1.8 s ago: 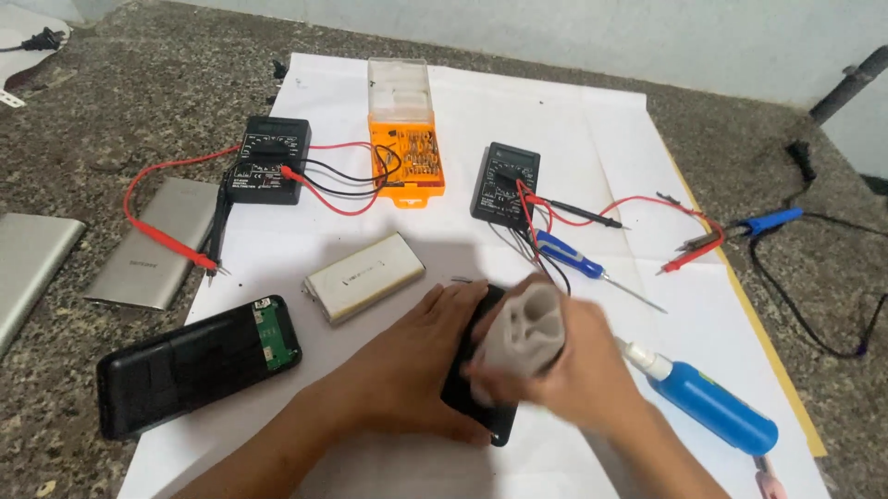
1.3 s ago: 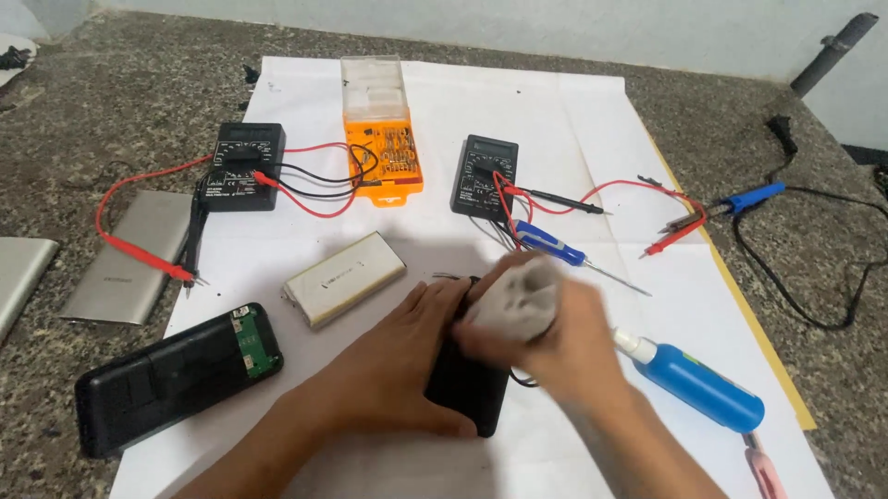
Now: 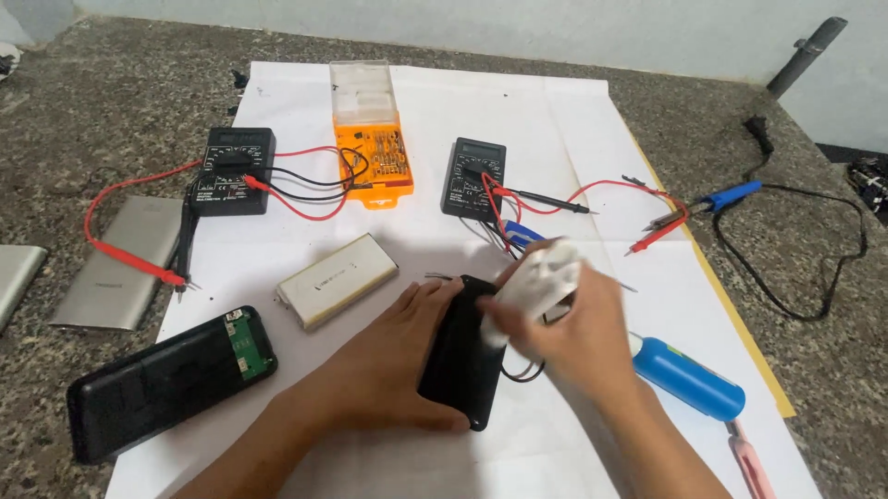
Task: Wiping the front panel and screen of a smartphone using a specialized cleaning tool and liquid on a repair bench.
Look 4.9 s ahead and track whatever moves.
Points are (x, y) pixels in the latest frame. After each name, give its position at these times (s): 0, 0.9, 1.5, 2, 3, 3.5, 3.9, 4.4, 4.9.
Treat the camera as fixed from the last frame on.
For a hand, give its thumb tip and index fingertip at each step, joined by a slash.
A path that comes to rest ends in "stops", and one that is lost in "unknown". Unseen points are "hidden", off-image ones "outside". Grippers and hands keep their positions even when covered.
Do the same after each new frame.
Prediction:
black smartphone panel: (465, 355) (465, 332) (438, 305) (468, 355) (461, 352) (461, 352) (459, 353) stops
white cleaning brush tool: (533, 288) (585, 263) (574, 267) (609, 256) (555, 305) (555, 292) (521, 296) (518, 310) (507, 288)
left hand: (462, 435)/(461, 284) (440, 395)/(464, 288) (409, 369)/(438, 258) (418, 409)/(481, 296) (426, 388)/(465, 276) (424, 391)/(467, 287) (423, 390)/(464, 293) (423, 388)/(463, 289) (419, 391)/(461, 286)
right hand: (490, 304)/(513, 295) (560, 238)/(575, 236) (547, 251)/(578, 255) (597, 226)/(607, 229) (520, 327)/(523, 296) (507, 307)/(523, 281) (491, 331)/(492, 315) (487, 342)/(486, 309) (460, 304)/(480, 280)

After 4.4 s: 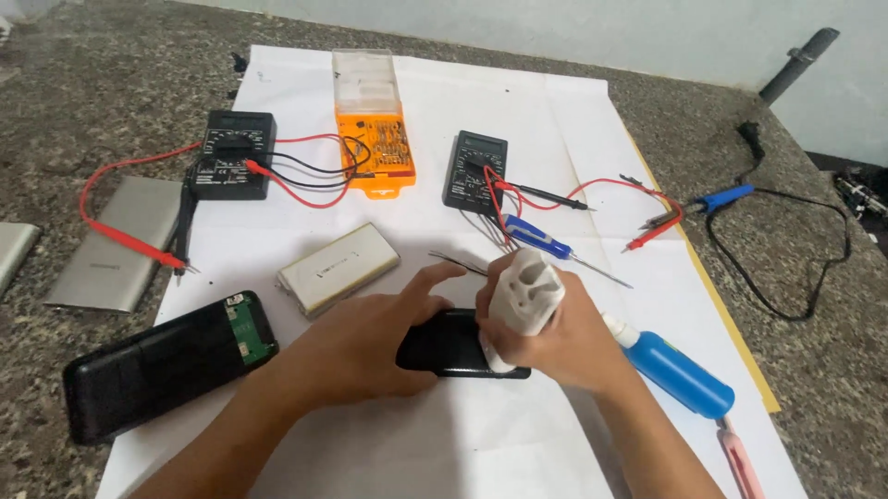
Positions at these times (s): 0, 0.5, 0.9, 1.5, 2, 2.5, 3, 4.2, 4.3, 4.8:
black smartphone panel: (461, 344) (458, 346) (457, 346) (435, 349) (457, 342) (482, 339) (485, 346) (479, 349) (485, 353) (476, 357)
white cleaning brush tool: (522, 301) (511, 279) (510, 280) (480, 307) (519, 284) (543, 271) (510, 275) (498, 270) (496, 278) (486, 288)
left hand: (426, 375)/(467, 279) (421, 378)/(464, 276) (416, 377)/(460, 261) (410, 376)/(464, 260) (406, 383)/(450, 249) (427, 374)/(463, 265) (432, 378)/(461, 272) stops
right hand: (490, 331)/(490, 299) (464, 293)/(485, 270) (460, 289)/(482, 269) (461, 335)/(443, 321) (481, 284)/(495, 277) (498, 278)/(520, 257) (468, 290)/(488, 279) (455, 275)/(484, 270) (455, 288)/(471, 278) (435, 304)/(472, 275)

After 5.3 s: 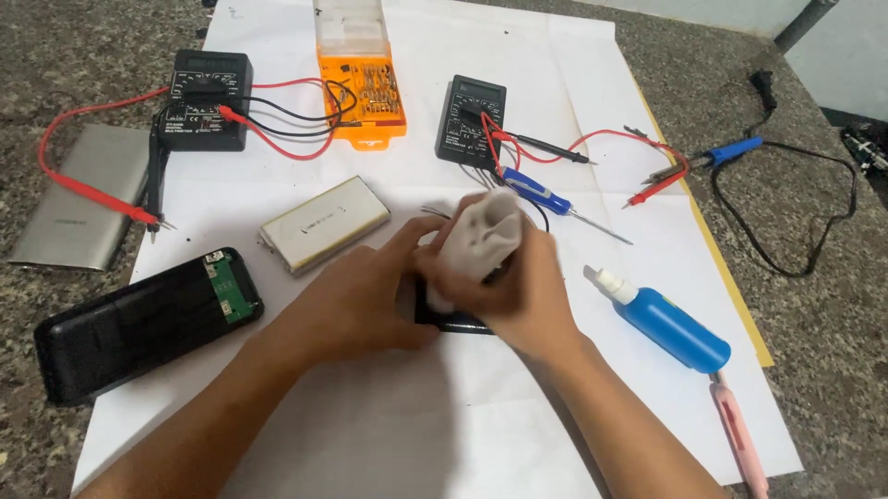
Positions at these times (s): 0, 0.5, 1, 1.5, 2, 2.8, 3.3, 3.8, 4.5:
black smartphone panel: (466, 316) (461, 311) (469, 308) (477, 304) (477, 313) (479, 300) (481, 299) (483, 248) (502, 270)
white cleaning brush tool: (476, 247) (476, 236) (456, 260) (505, 233) (508, 243) (532, 244) (550, 269) (692, 210) (629, 230)
left hand: (424, 335)/(446, 226) (421, 334)/(452, 230) (412, 329)/(459, 215) (426, 334)/(451, 234) (425, 336)/(448, 236) (423, 334)/(449, 236) (426, 334)/(453, 240) (405, 298)/(432, 235) (466, 325)/(452, 269)
right hand: (431, 265)/(456, 230) (426, 256)/(461, 225) (410, 296)/(423, 261) (453, 248)/(477, 229) (467, 272)/(476, 261) (493, 264)/(493, 256) (511, 297)/(514, 256) (698, 170)/(693, 174) (664, 159)/(617, 188)

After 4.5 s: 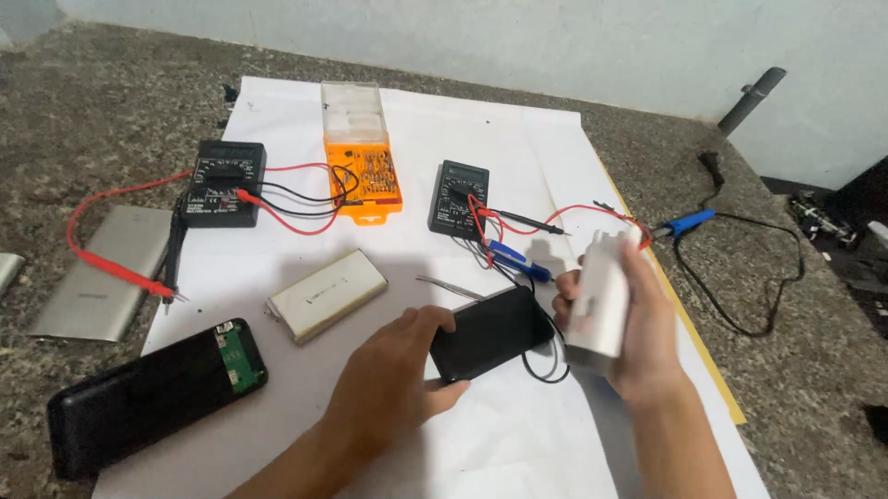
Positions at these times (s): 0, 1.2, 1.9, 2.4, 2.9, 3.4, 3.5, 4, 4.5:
black smartphone panel: (491, 334) (453, 361) (472, 352) (482, 342) (484, 347) (455, 363) (456, 364) (464, 370) (480, 350)
white cleaning brush tool: (601, 298) (461, 321) (471, 322) (508, 296) (532, 294) (476, 326) (476, 327) (483, 320) (510, 304)
blue spray bottle: (635, 388) (635, 388) (635, 388) (647, 391) (655, 420) (622, 417) stops
left hand: (459, 387)/(445, 334) (459, 379)/(430, 342) (468, 389)/(433, 346) (469, 389)/(434, 348) (450, 407)/(426, 346) (467, 385)/(446, 316) (466, 382)/(447, 324) (470, 394)/(450, 343) (474, 392)/(450, 348)
right hand: (625, 239)/(588, 261) (453, 334)/(458, 298) (454, 331)/(468, 297) (502, 306)/(508, 279) (521, 302)/(533, 271) (465, 336)/(482, 307) (464, 340)/(486, 310) (471, 334)/(493, 304) (500, 316)/(527, 309)

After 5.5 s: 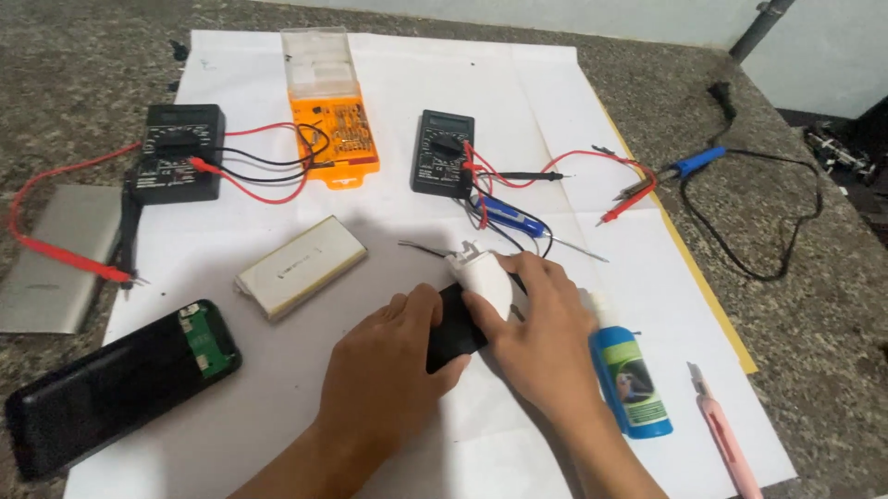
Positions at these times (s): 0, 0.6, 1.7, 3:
black smartphone panel: (455, 326) (470, 314) (461, 319) (461, 323)
white cleaning brush tool: (483, 283) (511, 258) (497, 266) (489, 280)
right hand: (473, 297)/(494, 270) (499, 267)/(531, 260) (487, 279)/(513, 266) (474, 298)/(501, 264)

